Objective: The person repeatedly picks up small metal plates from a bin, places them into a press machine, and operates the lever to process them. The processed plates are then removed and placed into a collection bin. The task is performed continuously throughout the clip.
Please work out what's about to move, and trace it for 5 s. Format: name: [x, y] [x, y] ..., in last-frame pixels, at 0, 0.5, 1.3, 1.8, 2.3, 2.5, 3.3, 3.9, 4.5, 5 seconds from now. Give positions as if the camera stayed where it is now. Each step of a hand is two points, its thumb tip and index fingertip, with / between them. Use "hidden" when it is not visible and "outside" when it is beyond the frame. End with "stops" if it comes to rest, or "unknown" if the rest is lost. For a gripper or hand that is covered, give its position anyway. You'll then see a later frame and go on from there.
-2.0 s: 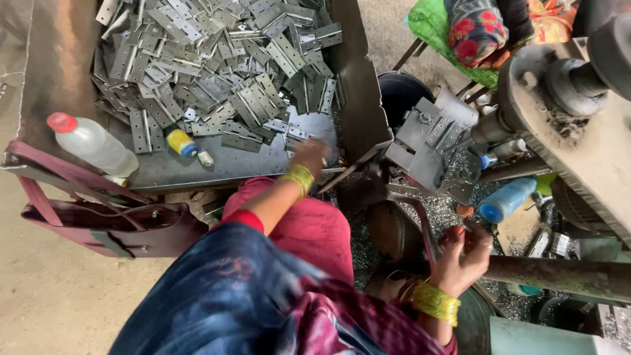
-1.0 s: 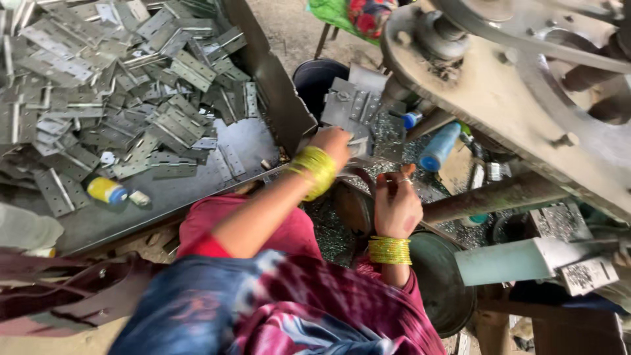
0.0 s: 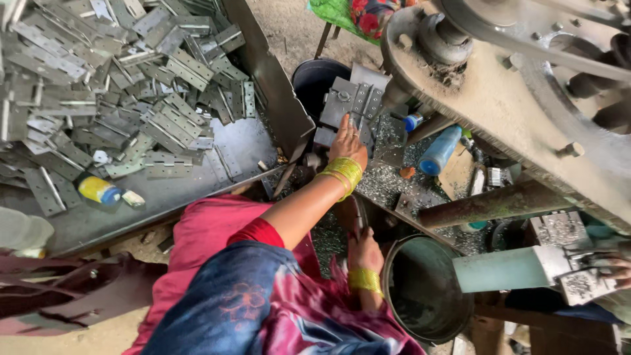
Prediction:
bent metal machine lever: [357, 209] [355, 206] [355, 210] [356, 210] [362, 197] [366, 204] [360, 210] [366, 208] [360, 211] [365, 183]
steel hinge plate: [353, 126] [348, 125] [353, 117] [355, 106] [359, 138] [363, 130] [352, 128] [357, 110] [359, 103] [366, 101]
left hand: [360, 152]/[353, 144] [357, 146]/[353, 139] [359, 134]/[359, 128] [362, 129]/[359, 119] [365, 152]/[373, 151] [372, 145]/[369, 142] [354, 146]/[355, 139] [353, 133]/[358, 120] [359, 133]/[364, 118] [210, 156]/[205, 140]
right hand: [350, 234]/[365, 231] [352, 229]/[362, 230] [351, 233]/[363, 229] [346, 237]/[356, 234] [363, 219]/[377, 212] [363, 219]/[381, 209] [361, 233]/[371, 233] [360, 231]/[372, 228] [351, 234]/[363, 234] [399, 186]/[402, 181]

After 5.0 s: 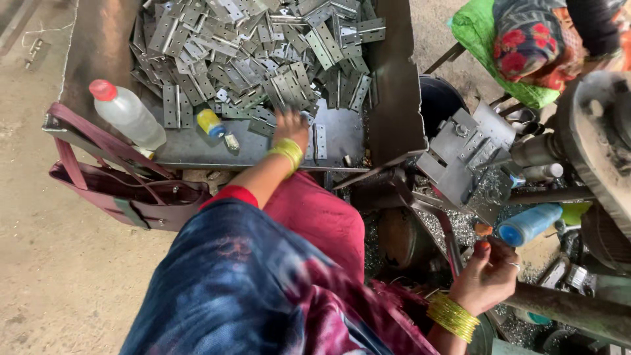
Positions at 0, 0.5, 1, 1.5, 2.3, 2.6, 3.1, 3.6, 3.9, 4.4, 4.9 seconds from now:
bent metal machine lever: [446, 225] [446, 220] [447, 221] [444, 222] [431, 235] [416, 245] [416, 243] [423, 242] [419, 241] [421, 239] [411, 239]
steel hinge plate: hidden [300, 136] [303, 139] [319, 144] [456, 163] [453, 167] [453, 168] [461, 158] [457, 156] [461, 156] [463, 146]
left hand: [302, 131]/[303, 114] [289, 146]/[287, 118] [293, 142]/[305, 130] [320, 158]/[321, 150] [445, 189]/[439, 182] [443, 186]/[445, 177] [440, 193]/[434, 186] [447, 182]/[442, 173] [442, 182]/[450, 168] [437, 187]/[446, 173] [446, 171]/[450, 158]
right hand: [483, 246]/[488, 242] [486, 240]/[486, 239] [473, 230]/[476, 230] [468, 231]/[473, 228] [427, 250]/[443, 249] [404, 260]/[416, 263] [401, 259]/[411, 265] [406, 258]/[416, 260] [402, 257]/[413, 262] [403, 260]/[415, 259] [399, 260]/[408, 260]

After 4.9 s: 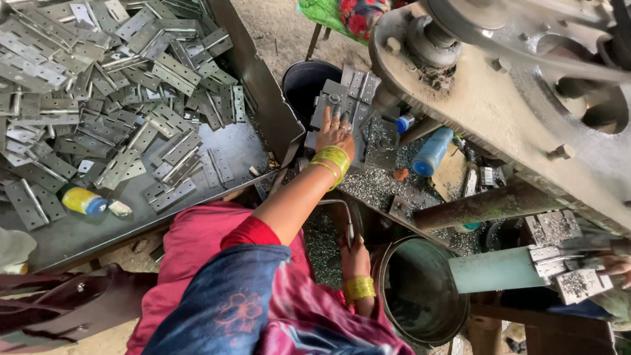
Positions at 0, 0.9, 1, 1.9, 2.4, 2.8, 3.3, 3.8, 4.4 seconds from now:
bent metal machine lever: [348, 213] [354, 198] [355, 198] [347, 216] [349, 211] [349, 210] [350, 211] [356, 188] [353, 183]
steel hinge plate: [346, 113] [342, 155] [347, 153] [346, 132] [344, 125] [346, 115] stops
steel hinge plate: hidden hidden hidden hidden hidden hidden hidden [176, 153] [204, 142]
left hand: [345, 140]/[345, 127] [337, 166]/[345, 156] [350, 163]/[359, 156] [349, 152]/[344, 145] [347, 139]/[348, 125] [348, 136]/[349, 126] [356, 133]/[354, 120] [189, 149]/[181, 138] [205, 152]/[197, 141]
right hand: [346, 238]/[355, 233] [362, 227]/[369, 220] [364, 223]/[368, 219] [341, 241]/[352, 238] [345, 236]/[356, 236] [344, 237]/[356, 237] [341, 238]/[353, 241] [384, 194]/[391, 189] [365, 189]/[373, 187]

